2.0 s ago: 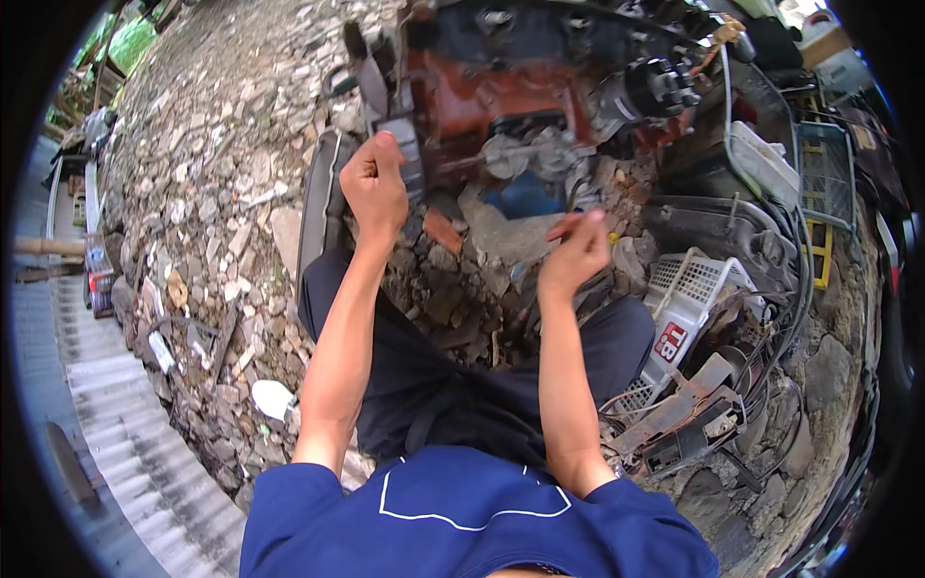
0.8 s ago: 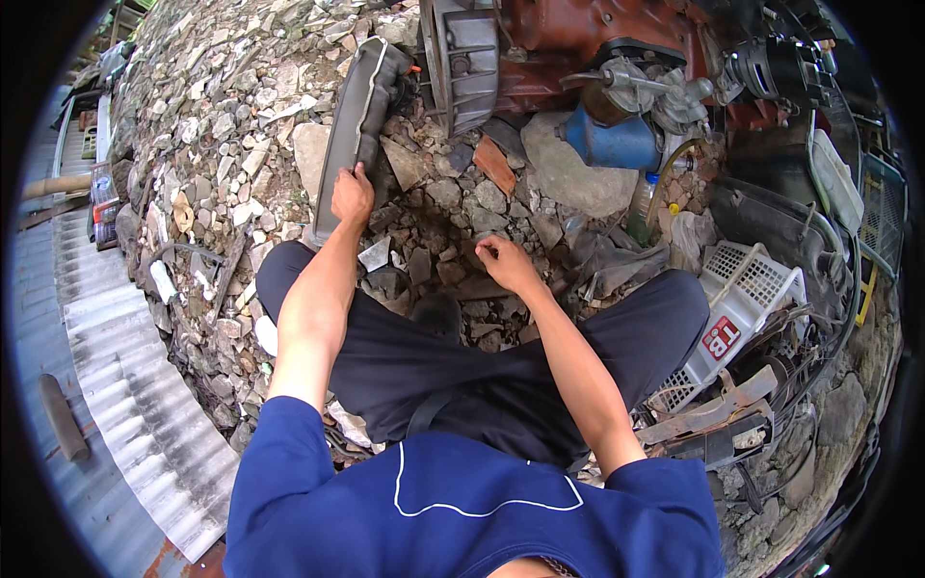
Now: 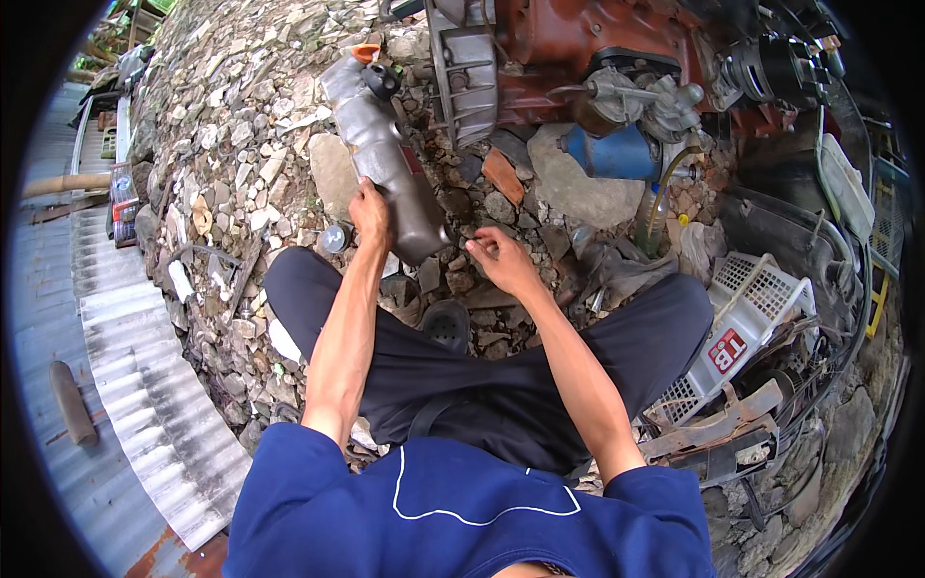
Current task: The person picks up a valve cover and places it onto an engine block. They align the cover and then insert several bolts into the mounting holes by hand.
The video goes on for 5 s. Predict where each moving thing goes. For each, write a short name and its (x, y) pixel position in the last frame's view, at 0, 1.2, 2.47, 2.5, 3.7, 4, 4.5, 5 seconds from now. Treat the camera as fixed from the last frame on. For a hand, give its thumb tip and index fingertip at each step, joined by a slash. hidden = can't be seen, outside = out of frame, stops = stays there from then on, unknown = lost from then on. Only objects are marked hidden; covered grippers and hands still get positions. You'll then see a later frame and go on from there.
silver valve cover: (386, 159) (437, 182) (466, 206) (466, 205) (507, 291) (538, 388) outside hidden
left hand: (363, 178)/(376, 194) (415, 211)/(441, 199) (474, 209)/(483, 209) (472, 206)/(483, 209) (444, 294)/(480, 290) (438, 382)/(506, 382) outside unknown
right hand: (467, 245)/(480, 232) (475, 256)/(517, 202) (546, 267)/(557, 208) (551, 264)/(558, 206) (576, 367)/(614, 281) (547, 499)/(629, 402) unknown

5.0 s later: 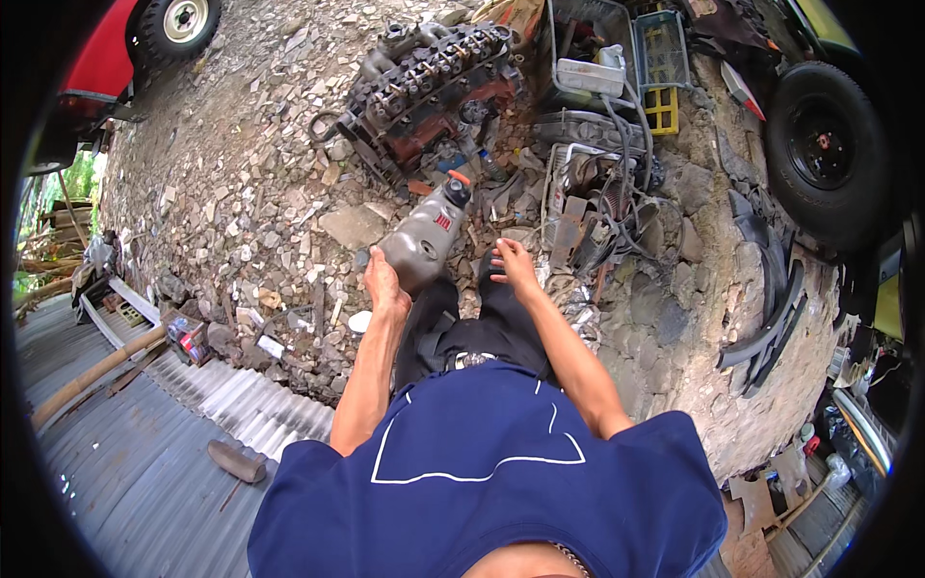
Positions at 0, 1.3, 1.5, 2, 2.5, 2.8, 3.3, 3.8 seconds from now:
silver valve cover: (426, 236) (411, 212) (432, 215) (454, 183) (450, 152) (455, 110) (435, 71) (430, 79)
left hand: (372, 249)/(386, 244) (297, 211)/(315, 220) (321, 227)/(339, 232) (355, 209)/(370, 209) (401, 199)/(354, 175) (404, 141)/(357, 124) (410, 97)/(364, 115) (404, 103)/(370, 125)
right hand: (498, 241)/(499, 241) (488, 180)/(514, 187) (498, 176)/(541, 181) (520, 146)/(568, 151) (519, 127)/(559, 134) (516, 88)/(553, 96) (482, 36)/(514, 30) (463, 40)/(493, 27)

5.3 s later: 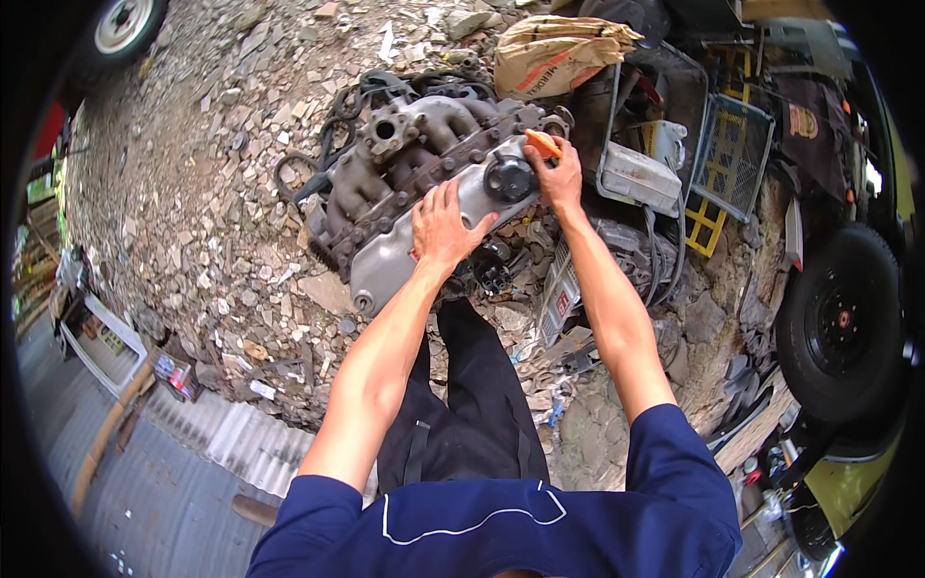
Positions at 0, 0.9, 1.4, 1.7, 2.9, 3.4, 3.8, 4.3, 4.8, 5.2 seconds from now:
silver valve cover: (448, 217) (468, 200) (469, 201) (471, 200) (470, 199) (471, 199) (468, 210) (444, 225) stops
left hand: (491, 217)/(453, 178) (480, 209)/(441, 172) (506, 211)/(465, 154) (521, 190)/(468, 149) (517, 182)/(474, 149) (514, 189)/(475, 155) (499, 204)/(468, 156) (451, 226)/(407, 210) stops
right hand: (525, 150)/(553, 139) (533, 181)/(533, 172) (533, 180)/(532, 170) (535, 175)/(533, 171) (528, 180)/(526, 176) (523, 184)/(523, 181) (555, 170)/(541, 174) (562, 128)/(551, 152) (569, 135)/(559, 157) (566, 138)/(558, 162)

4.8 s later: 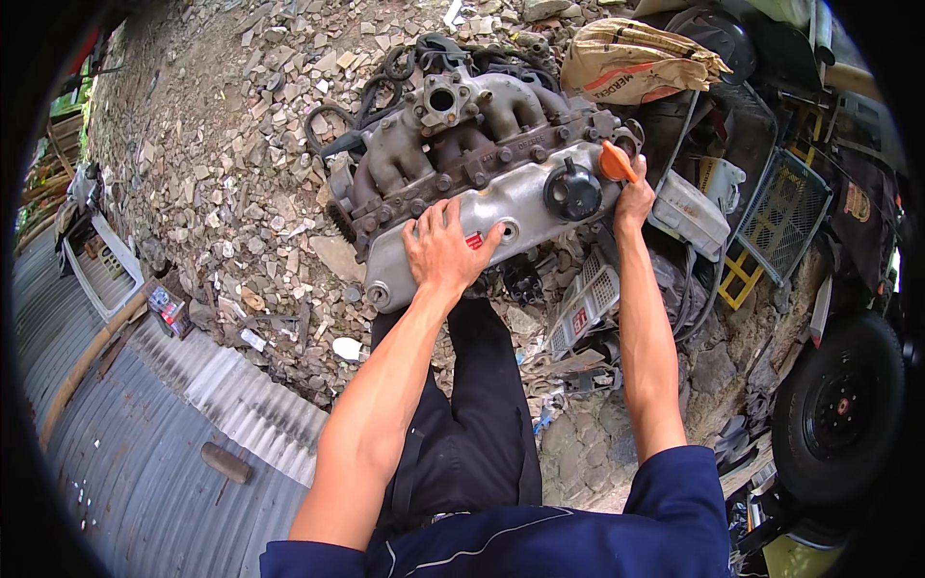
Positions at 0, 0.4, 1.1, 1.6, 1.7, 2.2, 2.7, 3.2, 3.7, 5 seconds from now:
silver valve cover: (491, 223) (490, 225) (489, 220) (484, 213) (484, 212) (487, 207) (489, 216) (490, 217) (484, 215) (508, 136)
left hand: (497, 229)/(455, 199) (496, 232)/(454, 200) (486, 230)/(449, 198) (481, 228)/(442, 198) (482, 225)/(444, 195) (483, 224)/(445, 195) (489, 229)/(450, 198) (489, 230)/(450, 199) (486, 228)/(446, 198) (500, 449)/(503, 445)
right hand: (643, 156)/(623, 175) (639, 159)/(621, 181) (636, 190)/(607, 188) (632, 185)/(600, 170) (627, 184)/(597, 167) (647, 205)/(621, 184) (649, 189)/(631, 172) (624, 183)/(616, 177) (622, 178)/(617, 176) (519, 481)/(503, 471)

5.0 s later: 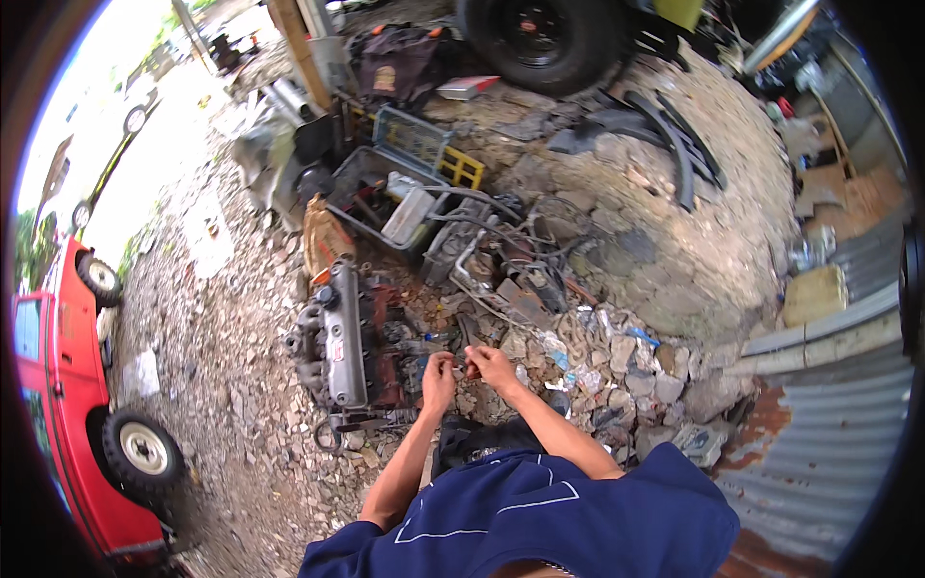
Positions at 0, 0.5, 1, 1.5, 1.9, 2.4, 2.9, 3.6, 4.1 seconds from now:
handful of bolts with black washers: hidden hidden hidden (656, 191) (656, 191) (650, 196) (666, 211) (678, 302) (678, 294)
left hand: (447, 361)/(451, 359) (572, 340)/(568, 340) (625, 324)/(619, 330) (655, 255)/(648, 256) (650, 209)/(647, 199) (641, 208)/(638, 202) (658, 221)/(649, 220) (670, 310)/(660, 311) (663, 294)/(649, 303)
right hand: (468, 349)/(467, 362) (601, 341)/(603, 348) (669, 352)/(664, 353) (662, 284)/(657, 287) (670, 240)/(665, 244) (660, 277)/(656, 283) (665, 266)/(659, 273) (666, 305)/(661, 313) (671, 291)/(663, 302)

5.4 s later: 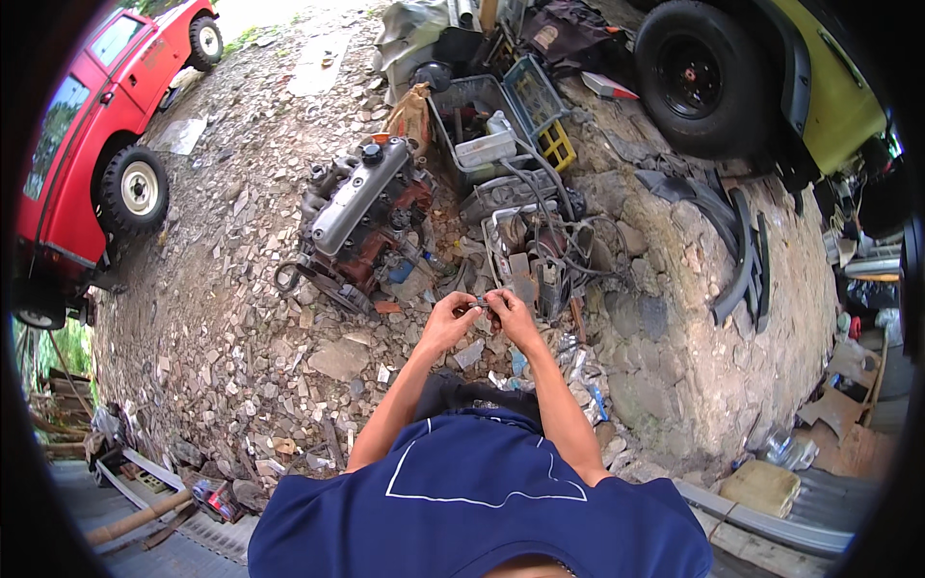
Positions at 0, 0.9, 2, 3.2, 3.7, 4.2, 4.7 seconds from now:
handful of bolts with black washers: (476, 302) (496, 301) (390, 348) (372, 256) (343, 195) (333, 179) (343, 188)
single bolt with black washer: hidden hidden hidden (437, 161) (400, 158) (410, 149) (407, 140)
left hand: (478, 301)/(474, 303) (484, 294)/(490, 308) (378, 338)/(395, 340) (362, 264)/(366, 264) (344, 200)/(349, 201) (337, 186)/(344, 190) (342, 193)/(349, 207)
right hand: (489, 295)/(486, 300) (519, 300)/(511, 304) (404, 359)/(405, 342) (444, 152)/(434, 153) (398, 157)/(398, 156) (414, 137)/(412, 150) (406, 137)/(410, 138)

